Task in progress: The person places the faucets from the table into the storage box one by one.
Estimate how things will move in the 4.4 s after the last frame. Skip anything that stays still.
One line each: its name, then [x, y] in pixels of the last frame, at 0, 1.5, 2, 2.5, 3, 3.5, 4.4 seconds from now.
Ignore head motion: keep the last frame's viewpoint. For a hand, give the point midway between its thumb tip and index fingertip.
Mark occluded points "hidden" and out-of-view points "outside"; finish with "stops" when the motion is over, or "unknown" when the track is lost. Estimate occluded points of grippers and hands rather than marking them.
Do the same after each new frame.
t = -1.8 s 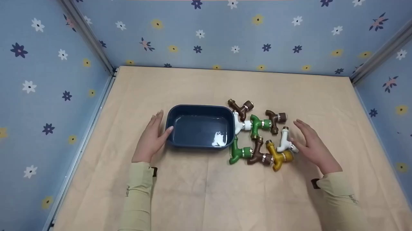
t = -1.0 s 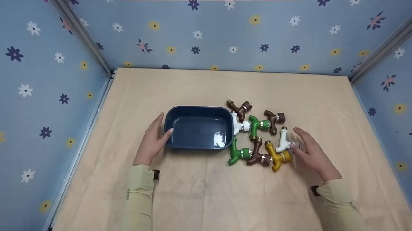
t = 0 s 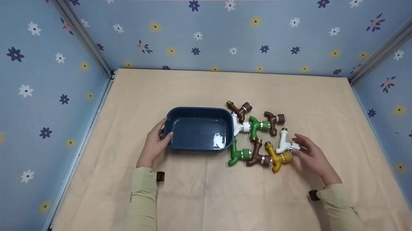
white faucet: [285, 145] [285, 145] [289, 141] [286, 137] [275, 130] [259, 121] [232, 121]
right hand: [288, 139] [289, 140] [294, 138] [292, 134] [282, 126] [265, 117] [237, 117]

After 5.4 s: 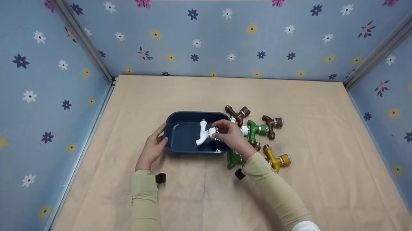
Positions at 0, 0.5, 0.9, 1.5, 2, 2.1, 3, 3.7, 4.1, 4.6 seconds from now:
white faucet: [205, 133] [202, 135] [201, 138] [194, 138] [189, 139] stops
right hand: [207, 128] [204, 128] [202, 130] [197, 130] [194, 125] [194, 124] [210, 124] [229, 127] [240, 132] [257, 137]

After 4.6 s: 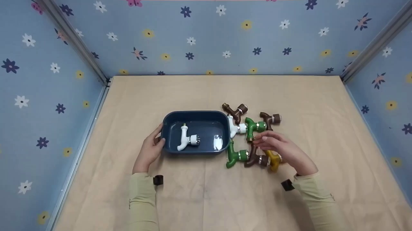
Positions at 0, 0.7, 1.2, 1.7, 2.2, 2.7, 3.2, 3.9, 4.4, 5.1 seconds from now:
yellow faucet: [274, 159] [274, 159] [274, 159] [274, 158] [274, 158] [275, 159] [279, 158] [276, 151] [262, 144] [238, 136]
right hand: [255, 135] [277, 139] [279, 147] [278, 149] [279, 150] [280, 151] [287, 151] [282, 146] [269, 139] [245, 130]

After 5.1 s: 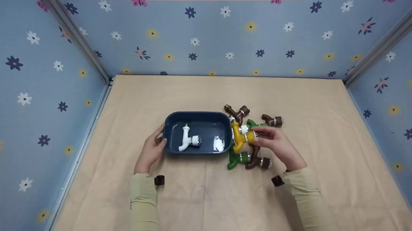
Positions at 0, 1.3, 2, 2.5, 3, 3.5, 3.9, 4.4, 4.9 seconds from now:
yellow faucet: [241, 138] [211, 135] [206, 139] [201, 140] stops
right hand: [247, 132] [215, 130] [208, 133] [203, 134] [199, 135] [204, 126] [206, 125] [208, 125] [213, 123]

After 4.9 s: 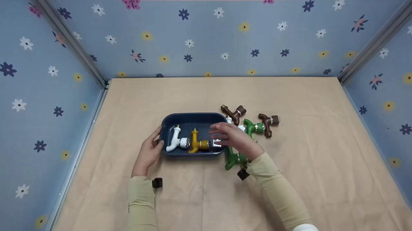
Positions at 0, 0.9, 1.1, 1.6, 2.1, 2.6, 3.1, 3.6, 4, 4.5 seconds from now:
right hand: [209, 124] [234, 122] [239, 124] [249, 128] [258, 133] [263, 138] [266, 143] [262, 150] [260, 154] [258, 156]

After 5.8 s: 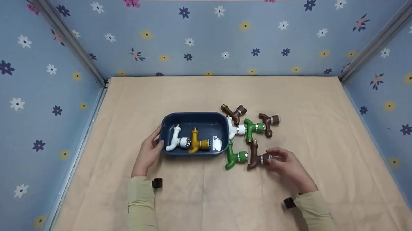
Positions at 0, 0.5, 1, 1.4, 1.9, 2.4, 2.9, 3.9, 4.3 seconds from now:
brown faucet: [256, 158] [258, 157] [258, 152] [253, 148] [247, 145] [239, 138] [228, 135] [211, 135] [208, 136]
right hand: [262, 153] [265, 153] [265, 149] [261, 145] [254, 141] [246, 135] [235, 131] [216, 130] [212, 130]

